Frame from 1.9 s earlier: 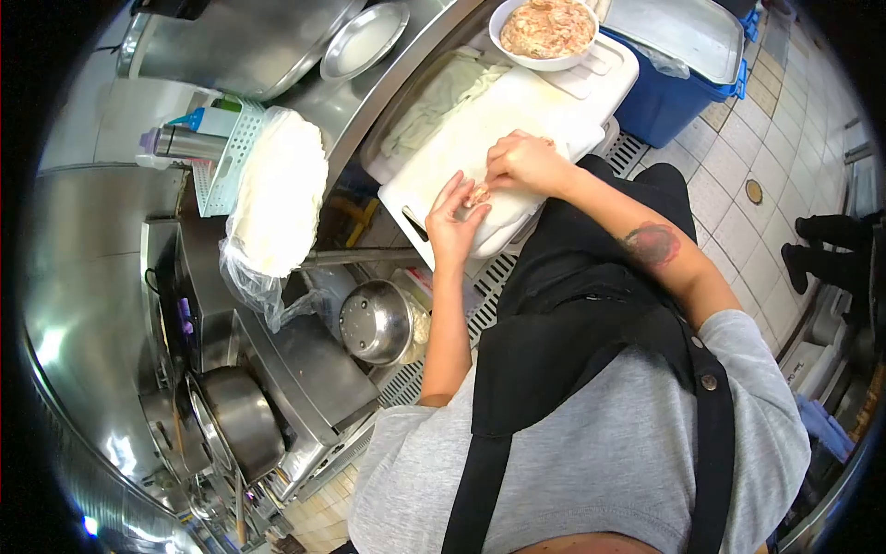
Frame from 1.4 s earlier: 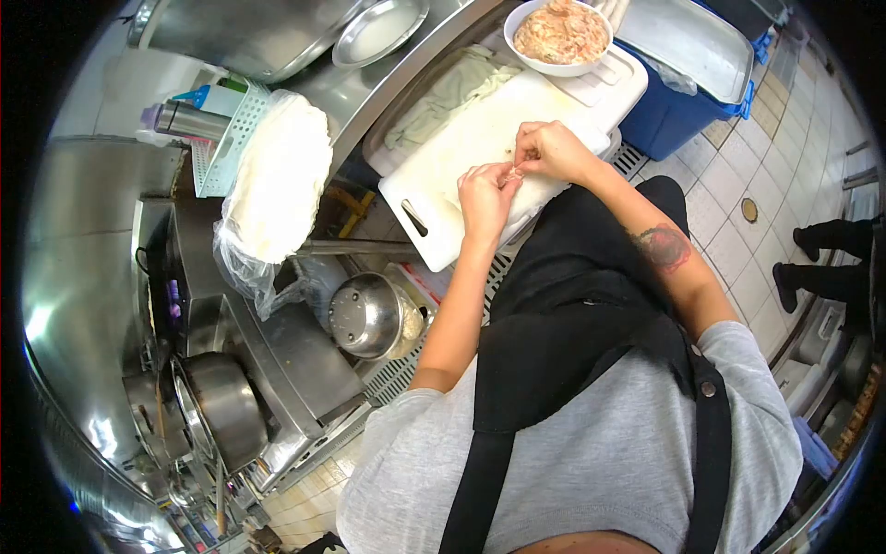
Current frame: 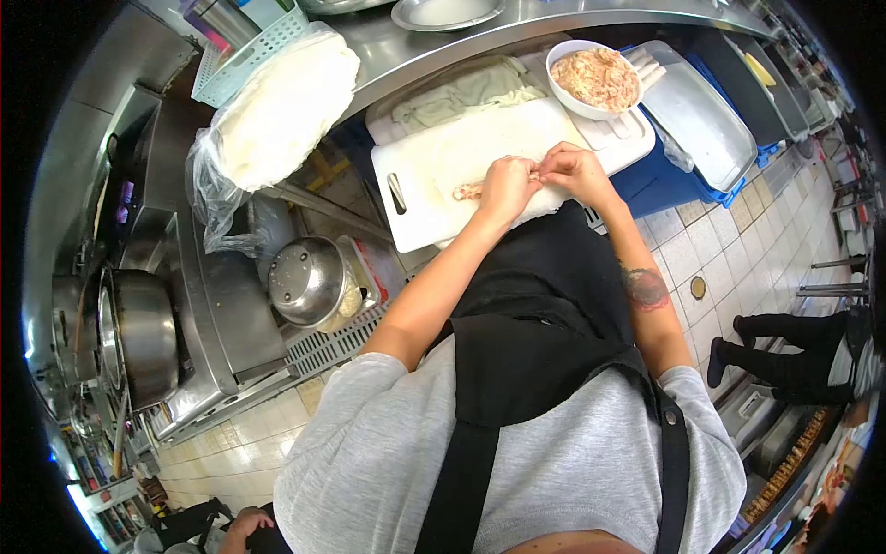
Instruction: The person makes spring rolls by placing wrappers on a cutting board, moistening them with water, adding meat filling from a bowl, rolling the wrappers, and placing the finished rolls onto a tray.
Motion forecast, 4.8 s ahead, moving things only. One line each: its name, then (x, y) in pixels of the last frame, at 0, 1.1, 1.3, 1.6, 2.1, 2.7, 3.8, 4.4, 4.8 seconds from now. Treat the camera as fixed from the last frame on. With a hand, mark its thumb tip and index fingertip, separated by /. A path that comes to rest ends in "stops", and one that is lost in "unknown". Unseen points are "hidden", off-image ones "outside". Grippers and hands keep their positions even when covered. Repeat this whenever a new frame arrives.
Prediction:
spring roll wrapper with filling: (501, 155) (501, 155) (501, 155) (501, 155) (501, 155) (509, 164) (479, 164) (493, 164) (503, 162)
strip of meat filling: (521, 179) (509, 181) (488, 189) (495, 188) (514, 182) (512, 180) hidden hidden hidden
left hand: (540, 184)/(540, 169) (464, 200)/(463, 185) (459, 198)/(460, 186) (459, 205)/(461, 188) (455, 205)/(457, 186) (521, 233)/(529, 198) (473, 139)/(487, 131) stops
right hand: (545, 177)/(544, 170) (546, 188)/(549, 163) (484, 202)/(496, 181) (505, 193)/(509, 183) (564, 188)/(557, 164) (561, 206)/(558, 197) (491, 177)/(485, 166) (471, 189)/(468, 174) (462, 191)/(458, 177)

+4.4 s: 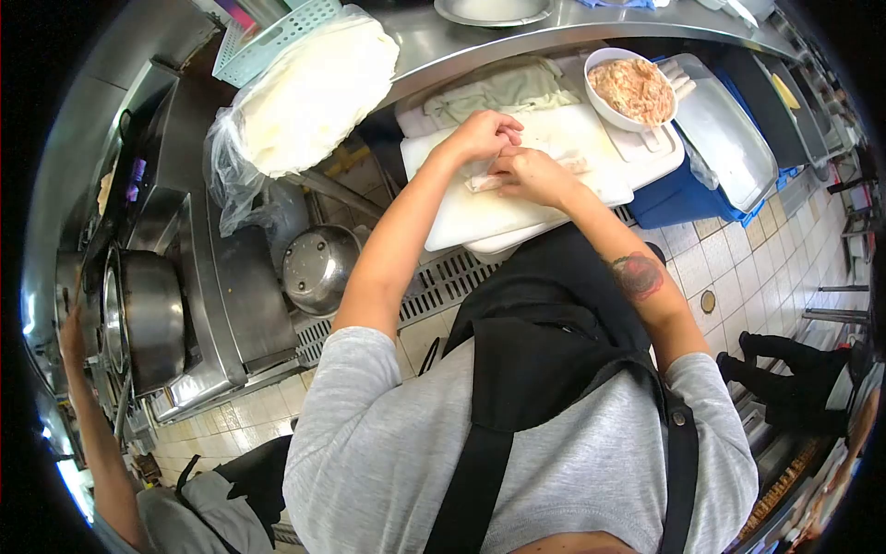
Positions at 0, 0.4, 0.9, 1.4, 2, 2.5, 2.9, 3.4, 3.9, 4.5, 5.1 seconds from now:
spring roll wrapper with filling: (526, 168) (539, 166) (543, 174) (534, 177) (543, 176) (547, 178) (563, 180) (551, 181) (563, 181) (551, 171) (540, 175)
left hand: (503, 139)/(519, 129) (505, 139)/(520, 130) (545, 138)/(552, 132) (557, 139)/(562, 133) (558, 137)/(562, 133) (557, 140)/(561, 134) (558, 139)/(564, 134) (552, 137)/(563, 134) (514, 195)/(511, 178) (498, 172)/(499, 162) (509, 184)/(516, 170)
right hand: (503, 192)/(501, 175) (494, 193)/(491, 178) (566, 182)/(559, 165) (547, 190)/(543, 173) (513, 194)/(511, 178) (499, 199)/(498, 185) (492, 201)/(495, 187) (568, 190)/(563, 174) (581, 186)/(578, 173) (569, 165)/(558, 155) (546, 181)/(542, 170)

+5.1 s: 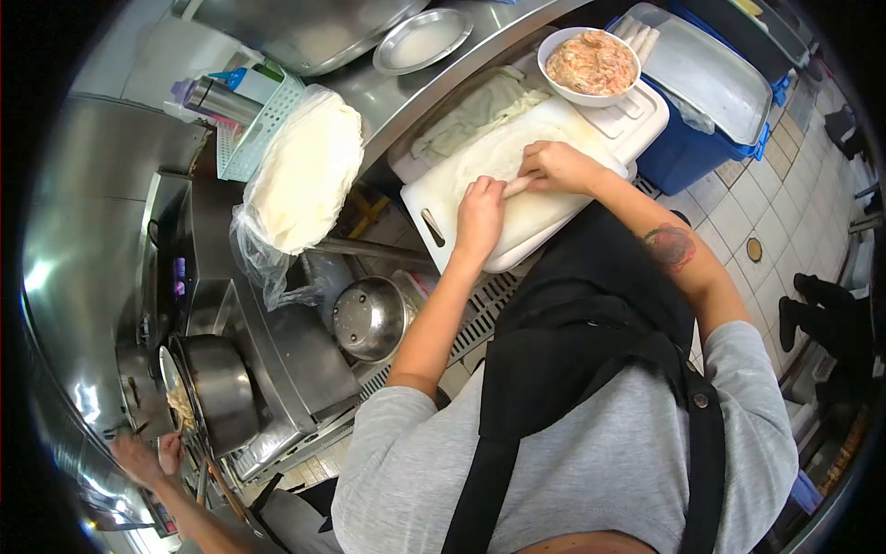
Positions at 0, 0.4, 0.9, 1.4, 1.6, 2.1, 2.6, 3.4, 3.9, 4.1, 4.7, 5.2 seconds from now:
spring roll wrapper with filling: (514, 187) (522, 180) (520, 173) (512, 175) (511, 170) (502, 167) (506, 164) (505, 156) (502, 152) (500, 149) (490, 147) (483, 146)
left hand: (502, 201)/(504, 186) (491, 206)/(492, 190) (479, 191)/(480, 186) (481, 196)/(478, 184) (475, 191)/(473, 183) (471, 180)/(470, 174) (471, 188)/(466, 179) (462, 172)/(464, 167) (457, 176)/(462, 166) (453, 170)/(459, 164) (457, 164)/(455, 158) (454, 157)/(455, 154)
right hand: (534, 187)/(528, 177) (560, 174)/(549, 161) (560, 151)/(555, 146) (551, 159)/(544, 154) (549, 153)/(544, 148) (535, 148)/(515, 146) (548, 152)/(535, 141) (545, 130)/(540, 126) (540, 132)/(537, 128) (537, 125)/(535, 123) (523, 129)/(519, 127) (516, 136)/(497, 129)

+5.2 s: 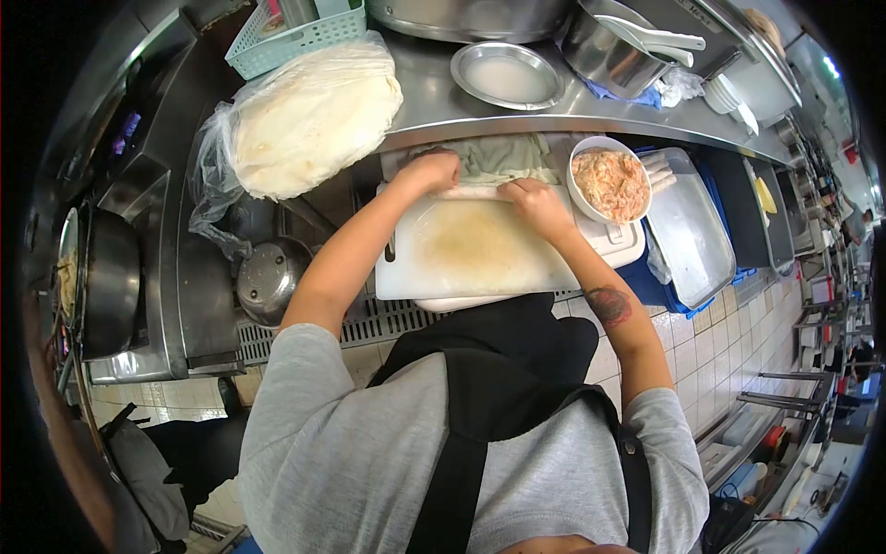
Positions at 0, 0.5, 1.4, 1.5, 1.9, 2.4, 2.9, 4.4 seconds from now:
spring roll wrapper with filling: (479, 193) (493, 213) (500, 232) (502, 236) (499, 206) (489, 257) (527, 258) (571, 247)
left hand: (447, 185)/(448, 182) (477, 216)/(478, 209) (492, 275)/(493, 221) (496, 289)/(493, 236) (508, 212)/(490, 173) (505, 303)/(506, 302) (530, 200)/(518, 217) (595, 257)/(586, 251)
right hand: (513, 204)/(503, 188) (510, 219)/(503, 205) (496, 273)/(504, 226) (493, 284)/(504, 235) (490, 221)/(501, 179) (525, 274)/(522, 250) (547, 301)/(557, 277) (585, 248)/(587, 242)

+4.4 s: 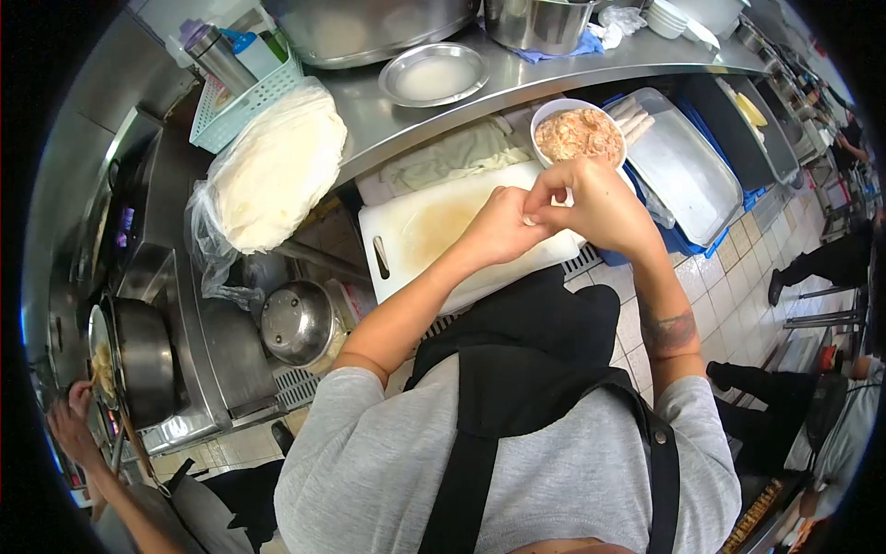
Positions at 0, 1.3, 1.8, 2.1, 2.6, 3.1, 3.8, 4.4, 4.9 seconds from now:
spring roll wrapper with filling: (532, 217) (520, 207) (529, 209) (528, 208) (536, 216) (601, 193) (644, 140) stops
left hand: (561, 220)/(553, 216) (543, 215)/(540, 210) (557, 218)/(554, 209) (558, 224)/(551, 217) (562, 231)/(549, 229) (612, 134)/(598, 100) (539, 225)/(538, 207) (541, 226)/(539, 208) (468, 189)/(458, 170)
right hand: (542, 214)/(543, 208) (520, 211)/(519, 195) (541, 207)/(532, 193) (527, 204)/(523, 191) (532, 217)/(545, 201) (592, 209)/(587, 196) (645, 139)/(648, 149) (643, 147)/(640, 141) (655, 214)/(663, 205)

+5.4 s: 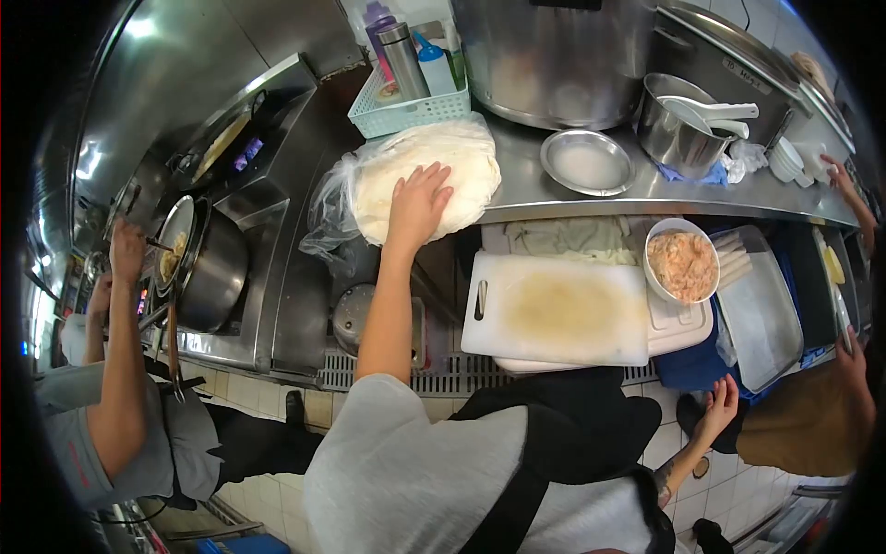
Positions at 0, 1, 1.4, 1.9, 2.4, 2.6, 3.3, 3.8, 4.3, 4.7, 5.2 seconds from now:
thin round wrapper: (426, 180) (425, 187) (420, 175) (488, 181) (528, 229) (597, 291) (600, 270) (569, 321) (579, 320) stops
left hand: (451, 191)/(446, 172) (367, 230)/(365, 209) (346, 151)/(344, 150) (527, 138)/(531, 141) (513, 210)/(514, 192) (473, 197)/(460, 173) (566, 272)/(566, 262) (546, 371)/(551, 364) (532, 304)/(531, 286) (537, 327)/(541, 293) (536, 326)/(542, 291)
right hand: (722, 383)/(727, 376) (711, 390)/(713, 384) (703, 380)/(705, 373) (648, 321)/(663, 297) (557, 249)/(558, 233) (602, 267)/(606, 258) (647, 290)/(646, 279) (617, 357)/(609, 351) (671, 352)/(667, 325) (723, 124)/(706, 66) (682, 189)/(681, 143)

